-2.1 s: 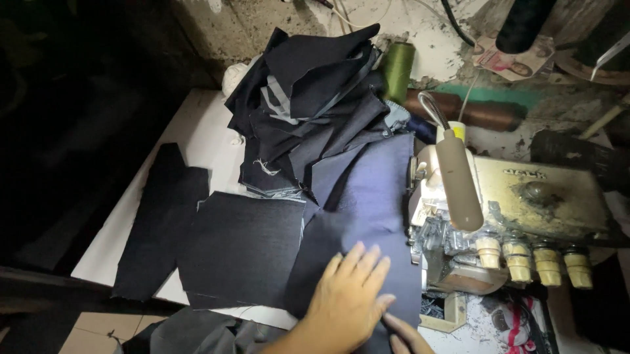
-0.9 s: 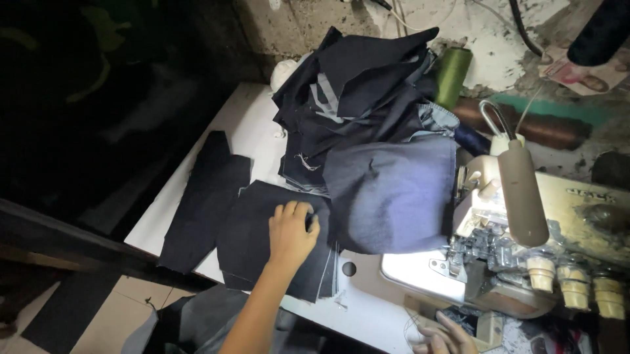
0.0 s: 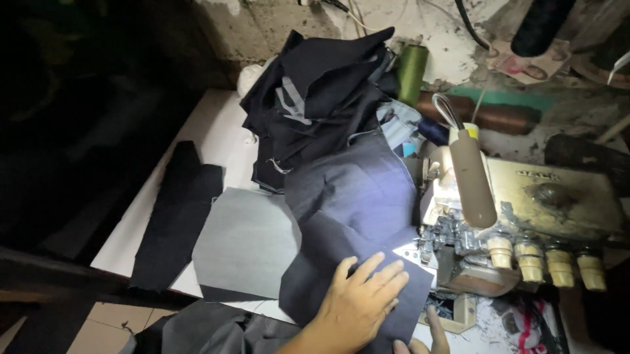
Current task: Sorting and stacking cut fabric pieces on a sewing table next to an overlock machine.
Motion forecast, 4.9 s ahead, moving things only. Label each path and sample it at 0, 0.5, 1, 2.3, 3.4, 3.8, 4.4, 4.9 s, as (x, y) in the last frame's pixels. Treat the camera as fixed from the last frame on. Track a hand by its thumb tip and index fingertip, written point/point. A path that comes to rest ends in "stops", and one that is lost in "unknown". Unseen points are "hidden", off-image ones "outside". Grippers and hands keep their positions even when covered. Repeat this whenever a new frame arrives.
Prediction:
dark denim pocket piece: (351, 189) (351, 189) (351, 189) (344, 134) (335, 145) stops
dark denim pocket piece: (354, 287) (361, 288) (364, 274) (380, 193) (358, 134) stops
dark denim pocket piece: (246, 242) (246, 242) (246, 242) (246, 242) (278, 301) (363, 297) (366, 286) (360, 253)
left hand: (397, 301)/(406, 274) (403, 300)/(407, 265) (398, 298)/(397, 253) (367, 152)/(361, 129) (268, 313)/(276, 318) (410, 265)/(403, 251) (401, 292)/(403, 269) (412, 272)/(402, 223)

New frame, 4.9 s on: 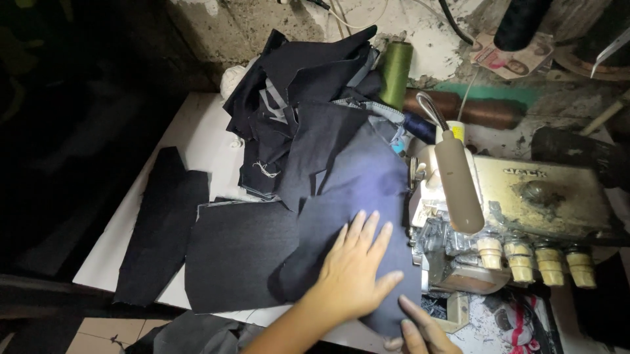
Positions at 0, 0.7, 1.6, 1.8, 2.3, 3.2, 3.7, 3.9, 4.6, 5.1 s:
dark denim pocket piece: (346, 258) (370, 191) (368, 196) (368, 196) (368, 196) (368, 196) hidden hidden hidden hidden
dark denim pocket piece: (239, 256) (239, 256) (236, 255) (333, 288) (348, 298) (348, 205) (334, 189) stops
dark denim pocket piece: hidden hidden (233, 258) (233, 258) (233, 258) (233, 258) (233, 258) (237, 259) (243, 278) (352, 311)
left hand: (400, 276)/(389, 225) (360, 178)/(362, 153) (255, 244)/(259, 246) (365, 295)/(365, 292) (392, 309)/(394, 272) (385, 210)/(385, 180) (304, 271)/(303, 267) (276, 328)/(277, 296) (242, 308)/(254, 306) (393, 277)/(385, 255)
right hand: (406, 326)/(402, 299) (406, 302)/(412, 270) (397, 341)/(399, 310) (377, 344)/(405, 295) (389, 348)/(388, 322) (399, 298)/(399, 267) (396, 301)/(399, 268) (390, 305)/(397, 269) (418, 329)/(408, 308) unknown

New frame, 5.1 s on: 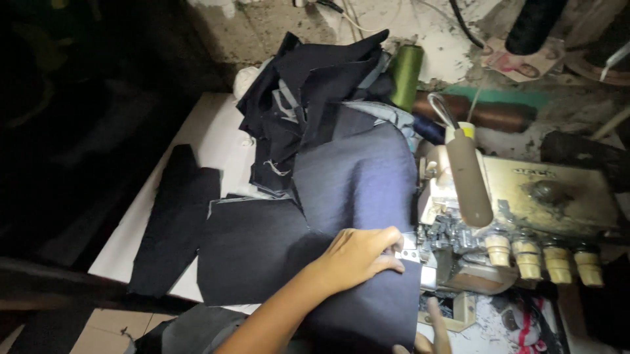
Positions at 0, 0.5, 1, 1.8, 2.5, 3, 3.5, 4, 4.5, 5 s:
dark denim pocket piece: (362, 300) (374, 295) (357, 255) (362, 171) (350, 118) stops
dark denim pocket piece: (251, 251) (251, 251) (251, 251) (251, 251) (236, 262) (354, 293) (359, 287) (364, 220) (364, 181) (362, 181)
dark denim pocket piece: hidden hidden hidden hidden (257, 249) (257, 249) (257, 249) (257, 249) (257, 249) (244, 253)
left hand: (402, 269)/(394, 248) (407, 250)/(404, 250) (401, 279)/(402, 235) (332, 162)/(330, 141) (259, 239)/(255, 236) (389, 305)/(403, 283) (395, 303)/(409, 282) (399, 233)/(400, 201) (345, 194)/(354, 181) (297, 300)/(296, 287)

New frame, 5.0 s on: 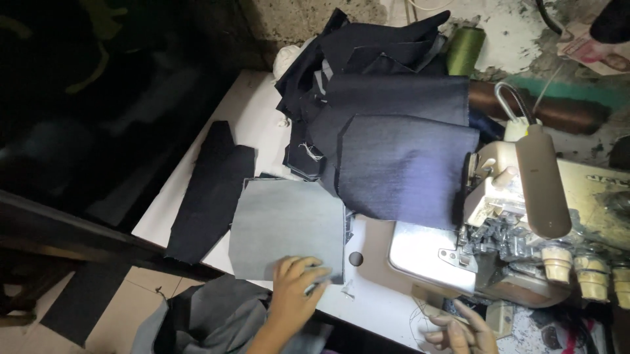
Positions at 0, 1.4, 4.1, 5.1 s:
dark denim pocket piece: (287, 230) (409, 283) (404, 180) (404, 180)
left hand: (329, 283)/(329, 270) (457, 264)/(458, 256) unknown
right hand: (451, 323)/(457, 303) (434, 345)/(423, 322) unknown

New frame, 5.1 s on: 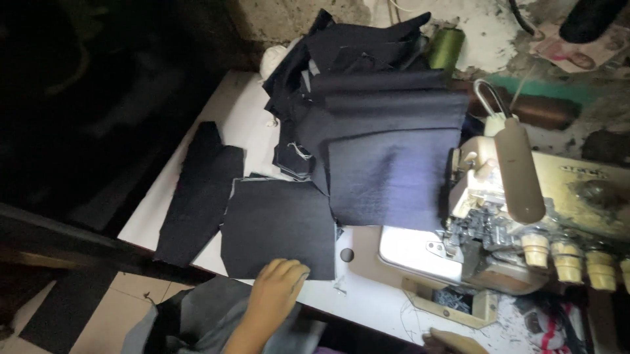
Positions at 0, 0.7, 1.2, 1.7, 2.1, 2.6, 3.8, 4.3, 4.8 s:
dark denim pocket piece: (279, 229) (277, 227) (353, 272) (382, 276) (389, 274) (396, 226) (395, 168) stops
dark denim pocket piece: hidden hidden (274, 227) (274, 227) (274, 227) (274, 227) (278, 225) (377, 293) (396, 280)
left hand: (303, 277)/(307, 271) (307, 214)/(299, 207) (375, 275)/(378, 269) (423, 285)/(439, 263) (427, 284)/(440, 260) (432, 232)/(430, 195) (302, 266)/(304, 261) (422, 264)/(425, 252) (441, 246)/(433, 220)
right hand: outside/(422, 329) (377, 328)/(384, 336) (394, 337)/(395, 298) (417, 339)/(420, 316) (422, 338)/(412, 318) (437, 287)/(434, 261) (427, 322)/(421, 299) (411, 330)/(444, 292) (432, 325)/(424, 305)

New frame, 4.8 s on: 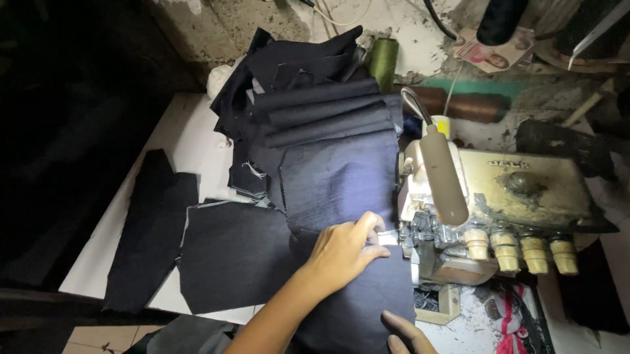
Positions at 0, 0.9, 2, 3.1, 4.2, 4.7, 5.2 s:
dark denim pocket piece: (354, 293) (341, 266) (343, 206) stops
dark denim pocket piece: (236, 256) (236, 256) (229, 259) (343, 300) (344, 324) (347, 305) (350, 298)
left hand: (388, 255)/(378, 230) (387, 288)/(385, 244) (274, 245)/(266, 230) (366, 299)/(376, 272) (353, 288)/(341, 292) (367, 269)/(401, 272) (389, 272)/(396, 263)
right hand: (391, 335)/(383, 315) (389, 321)/(387, 301) (406, 318)/(412, 297) (391, 343)/(390, 319) (388, 343)/(391, 306) (386, 341)/(378, 314) (396, 332)/(385, 316)

